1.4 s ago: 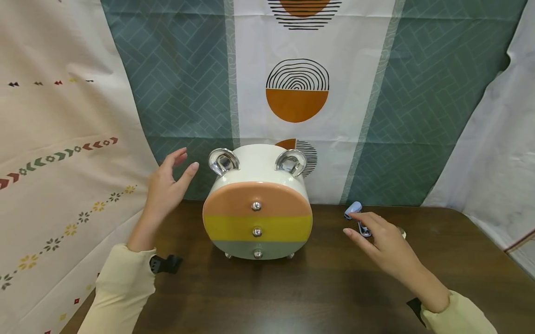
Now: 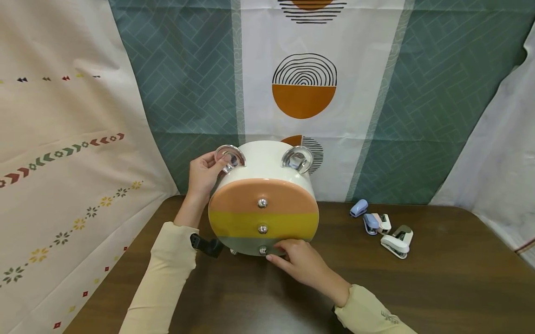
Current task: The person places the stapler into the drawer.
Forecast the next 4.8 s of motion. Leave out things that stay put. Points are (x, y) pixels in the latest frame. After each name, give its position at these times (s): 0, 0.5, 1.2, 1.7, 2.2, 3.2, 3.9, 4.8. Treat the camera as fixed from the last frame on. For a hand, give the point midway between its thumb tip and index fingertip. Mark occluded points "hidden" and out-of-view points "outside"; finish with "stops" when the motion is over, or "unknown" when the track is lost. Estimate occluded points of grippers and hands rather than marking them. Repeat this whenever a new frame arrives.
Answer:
green drawer with silver knob: (260, 246) (259, 246) (257, 245) (260, 250) (262, 260) (263, 277) (261, 282) (263, 276)
right hand: (267, 255) (264, 260) (262, 256) (262, 263) (262, 283) (264, 319) (259, 332) unknown

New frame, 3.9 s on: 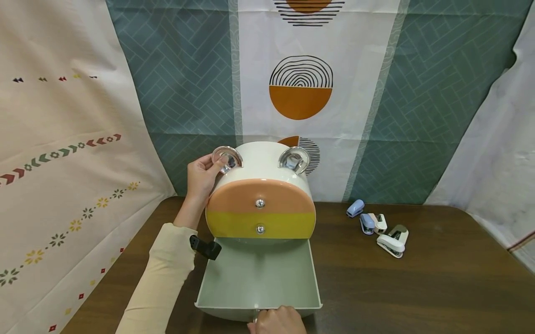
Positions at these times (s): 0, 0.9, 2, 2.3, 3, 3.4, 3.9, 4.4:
white mini stapler: (390, 245) (390, 245) (390, 245) (390, 245) (388, 245) (386, 242) (370, 240) (332, 248)

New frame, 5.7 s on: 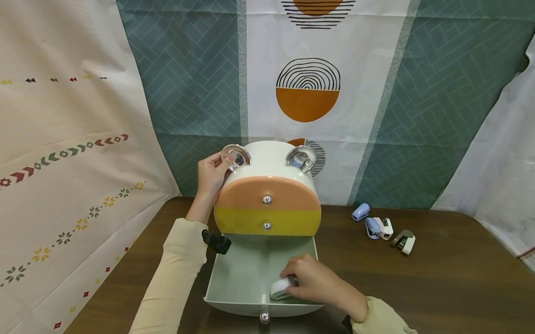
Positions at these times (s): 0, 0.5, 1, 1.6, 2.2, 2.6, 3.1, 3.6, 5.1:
white mini stapler: (283, 288) (268, 291) (262, 292) stops
olive and cream mini stapler: (404, 241) (404, 241) (404, 241) (404, 241) (404, 241) (404, 241) (404, 241) (404, 241) (393, 237)
right hand: (281, 286) (271, 293) (265, 296) (266, 294) (314, 262) (368, 237) (401, 230) (402, 236) (392, 236)

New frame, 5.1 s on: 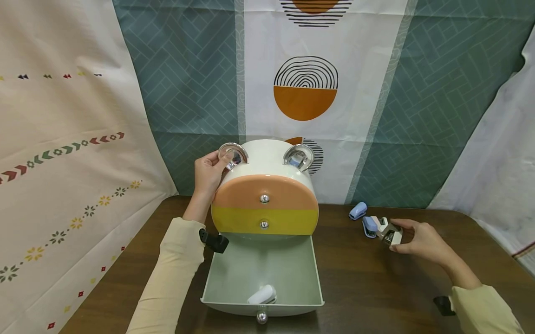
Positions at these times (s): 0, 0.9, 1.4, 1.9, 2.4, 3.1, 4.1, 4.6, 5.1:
olive and cream mini stapler: (390, 236) (353, 249) (315, 270) (293, 280) (281, 287) (267, 287) stops
right hand: (389, 235) (347, 250) (312, 265) (290, 278) (279, 286) (264, 283) (265, 282) (300, 256) (357, 220)

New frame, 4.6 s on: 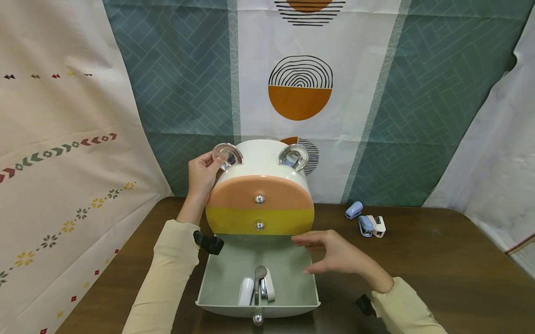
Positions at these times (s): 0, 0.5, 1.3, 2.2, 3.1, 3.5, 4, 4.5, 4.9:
blue mini stapler: (365, 225) (365, 225) (365, 226) (360, 227) (356, 226) (352, 236) (329, 255) (297, 272) (285, 289)
right hand: (296, 256) (352, 220) (367, 225) (364, 228) (362, 226) (357, 235) (333, 254) (299, 271) (285, 287)

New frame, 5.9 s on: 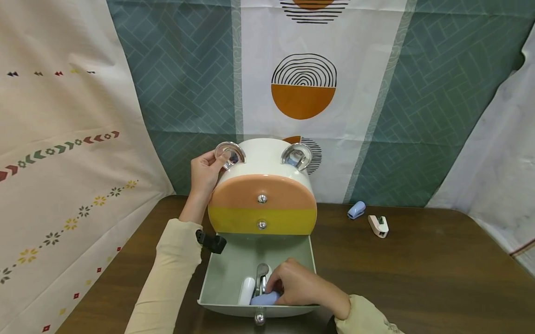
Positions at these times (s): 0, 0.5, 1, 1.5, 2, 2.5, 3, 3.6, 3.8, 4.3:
right hand: (269, 301) (267, 302) (279, 294) (323, 252) (364, 222) (378, 221) (381, 232) (381, 228) (380, 226) (371, 227)

